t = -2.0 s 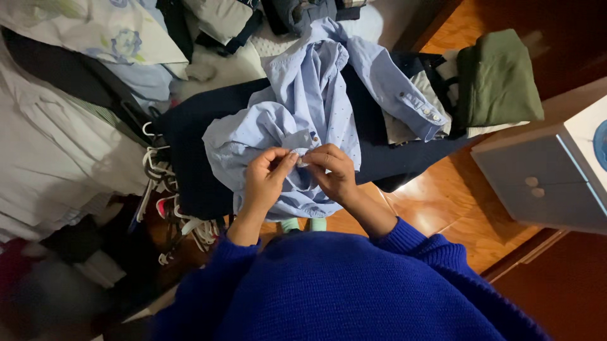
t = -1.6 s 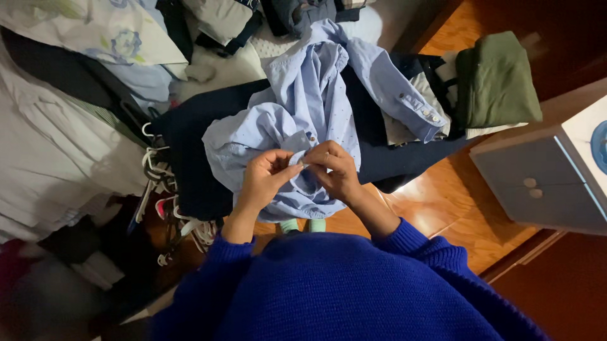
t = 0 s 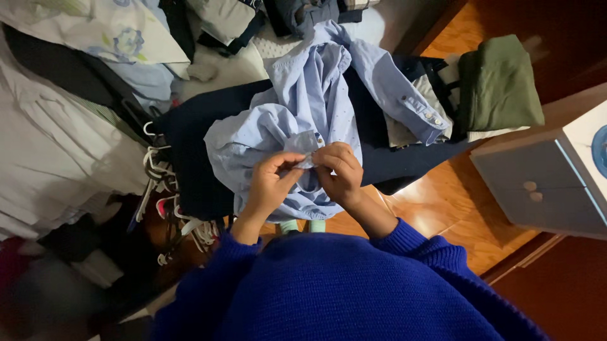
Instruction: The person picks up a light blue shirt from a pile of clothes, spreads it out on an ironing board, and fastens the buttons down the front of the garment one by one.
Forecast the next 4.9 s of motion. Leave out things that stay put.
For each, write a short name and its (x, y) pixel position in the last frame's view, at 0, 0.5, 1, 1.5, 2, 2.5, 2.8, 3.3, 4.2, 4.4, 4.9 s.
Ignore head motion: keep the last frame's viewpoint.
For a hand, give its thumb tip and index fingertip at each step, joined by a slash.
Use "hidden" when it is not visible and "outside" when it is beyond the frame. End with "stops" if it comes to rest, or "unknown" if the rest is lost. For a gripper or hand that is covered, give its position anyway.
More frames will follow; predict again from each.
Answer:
left hand: (303, 167)/(305, 158) (301, 160)/(301, 157) (295, 152)/(297, 158) (300, 158)/(300, 160) (306, 164)/(300, 162) (305, 167)/(298, 161) stops
right hand: (318, 155)/(312, 161) (316, 153)/(316, 156) (306, 162)/(306, 156) (309, 160)/(306, 159) (306, 162)/(304, 158) (308, 159)/(309, 161) (307, 159)/(309, 161) (313, 158)/(315, 162) (314, 159)/(315, 164) (311, 163)/(311, 167) (311, 164)/(311, 168)

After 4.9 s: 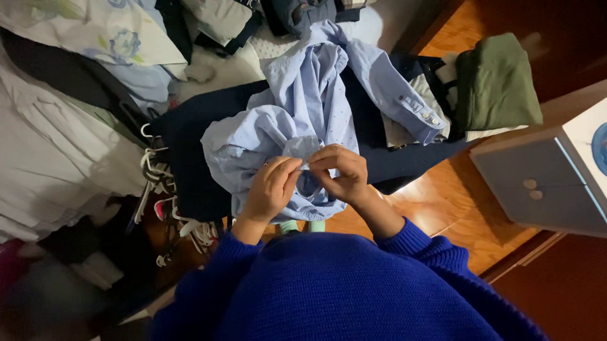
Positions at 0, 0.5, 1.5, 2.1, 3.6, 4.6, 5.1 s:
left hand: (299, 170)/(302, 159) (300, 172)/(301, 165) (294, 170)/(300, 169) (297, 172)/(303, 164) (300, 165)/(311, 154) (300, 163)/(300, 163) (305, 158)/(305, 166)

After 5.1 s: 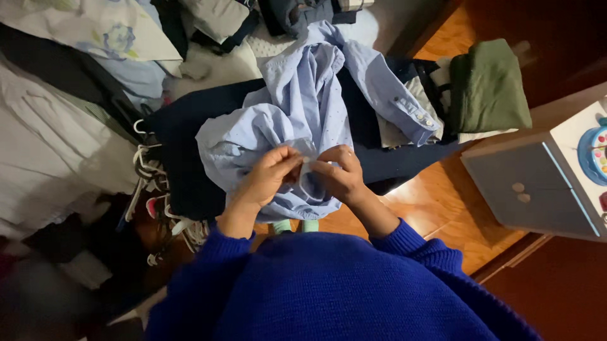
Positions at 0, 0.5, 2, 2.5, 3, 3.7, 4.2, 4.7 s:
light blue button-up shirt: (294, 124) (293, 124) (302, 136) (311, 132) (322, 156) (309, 246) outside (251, 144)
left hand: (302, 156)/(301, 163) (308, 164)/(304, 169) (264, 157)/(254, 152) (297, 206)/(296, 185) (339, 223)/(349, 210) (154, 216)/(158, 214) outside (132, 70)/(102, 54)
right hand: (315, 166)/(309, 168) (313, 165)/(307, 170) (411, 165)/(413, 160) (315, 203)/(313, 201) (356, 289)/(364, 289) (481, 309)/(478, 296) (490, 298)/(487, 280) (326, 39)/(351, 10)

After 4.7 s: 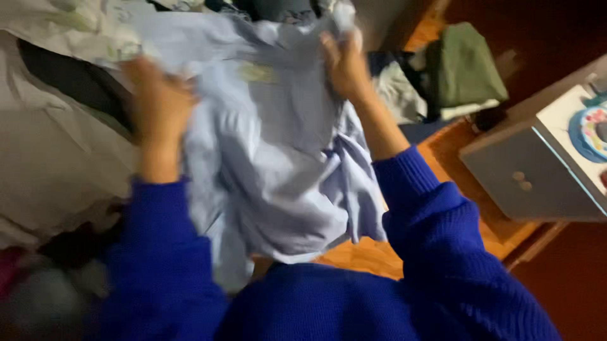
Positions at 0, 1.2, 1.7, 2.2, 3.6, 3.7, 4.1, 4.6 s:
light blue button-up shirt: (270, 142) (263, 137) (271, 131) (274, 125) (266, 131) (267, 131) (277, 139) (280, 134)
left hand: (170, 81)/(146, 70) (217, 192)/(207, 198) (308, 148)/(305, 152) (325, 78)/(321, 82) (315, 116)/(303, 115) (304, 114)/(298, 115) (271, 126)/(273, 131) (278, 173)/(266, 169)
right hand: (330, 47)/(349, 22) (365, 158)/(361, 160) (340, 165)/(350, 142) (379, 199)/(385, 177) (323, 196)/(334, 194) (321, 193)/(330, 193) (374, 131)/(377, 129) (337, 163)/(359, 152)

